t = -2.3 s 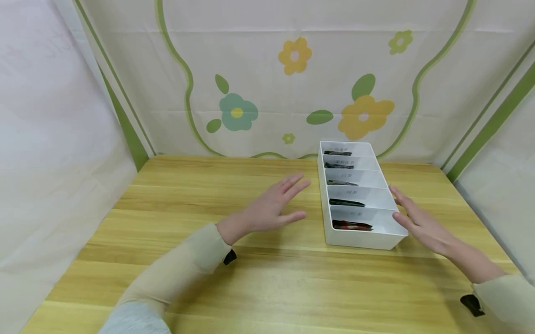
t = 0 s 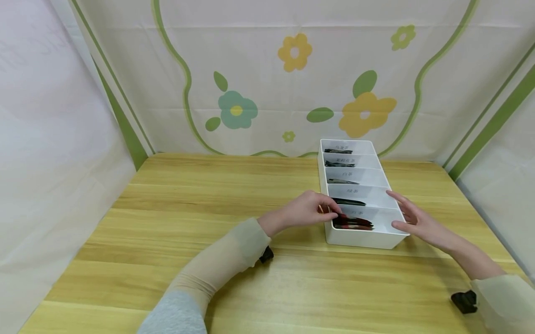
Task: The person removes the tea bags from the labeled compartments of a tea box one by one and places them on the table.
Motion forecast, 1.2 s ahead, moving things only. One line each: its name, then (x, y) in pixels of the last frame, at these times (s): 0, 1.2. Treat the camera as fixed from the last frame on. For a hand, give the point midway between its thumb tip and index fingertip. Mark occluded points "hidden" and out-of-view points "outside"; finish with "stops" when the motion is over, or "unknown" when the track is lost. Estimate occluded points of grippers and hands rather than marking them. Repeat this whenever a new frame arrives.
red and black tea bag: (354, 221) (354, 208)
left hand: (340, 218) (341, 201)

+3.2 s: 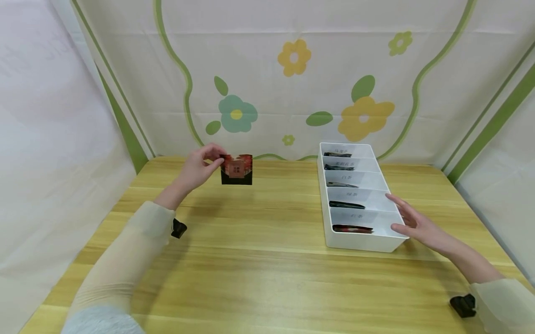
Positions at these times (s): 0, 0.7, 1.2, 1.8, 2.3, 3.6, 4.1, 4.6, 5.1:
red and black tea bag: (237, 170) (224, 180) (219, 188) stops
left hand: (224, 158) (213, 166) (209, 179) (209, 180) (214, 169) (329, 209) (338, 226) (338, 219) (338, 215)

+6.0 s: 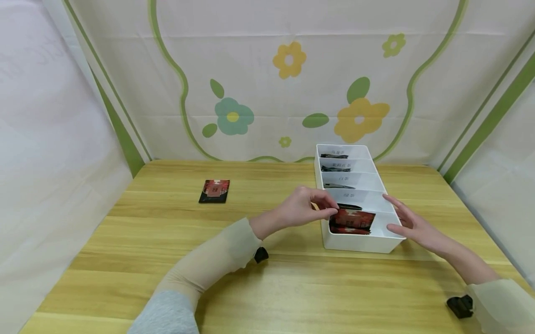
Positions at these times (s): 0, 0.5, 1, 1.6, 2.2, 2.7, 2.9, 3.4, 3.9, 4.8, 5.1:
red and black tea bag: (354, 219) (349, 210) (332, 189) (289, 189) (264, 182) (252, 186) (248, 186) stops
left hand: (337, 214) (333, 200) (314, 182) (275, 176) (253, 167) (242, 171) (238, 175) (239, 181) (239, 182) (257, 170) (285, 182)

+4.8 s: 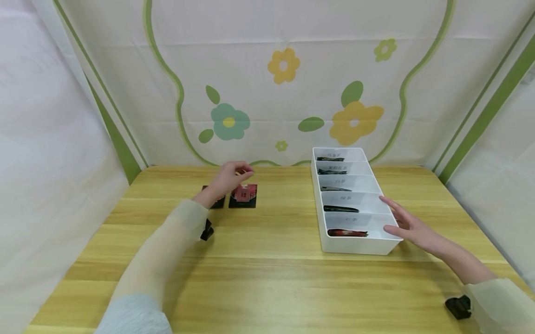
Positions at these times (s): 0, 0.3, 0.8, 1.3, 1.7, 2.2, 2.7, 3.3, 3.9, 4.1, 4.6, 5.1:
red and black tea bag: hidden hidden hidden hidden hidden (350, 231) (351, 232) (351, 226) (340, 204) (330, 198) (304, 191) (279, 180)
left hand: (253, 174) (282, 185) (319, 212) (333, 228) (336, 230) (337, 234) (338, 235) (337, 224) (324, 197) (316, 191) (290, 181) (268, 170)

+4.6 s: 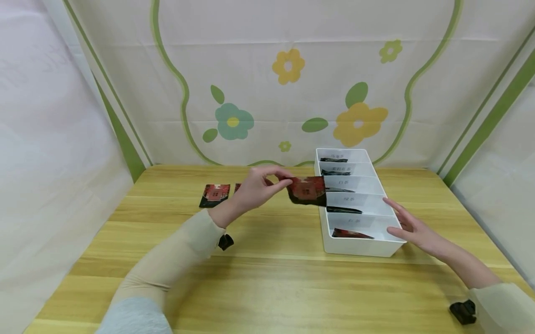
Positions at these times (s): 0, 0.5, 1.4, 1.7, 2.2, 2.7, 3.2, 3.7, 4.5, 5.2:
red and black tea bag: (307, 191) (282, 180) (278, 193) stops
left hand: (293, 182) (272, 170) (270, 182) (267, 185) (267, 186) (267, 186) (274, 194) (277, 189) (309, 195) (338, 228)

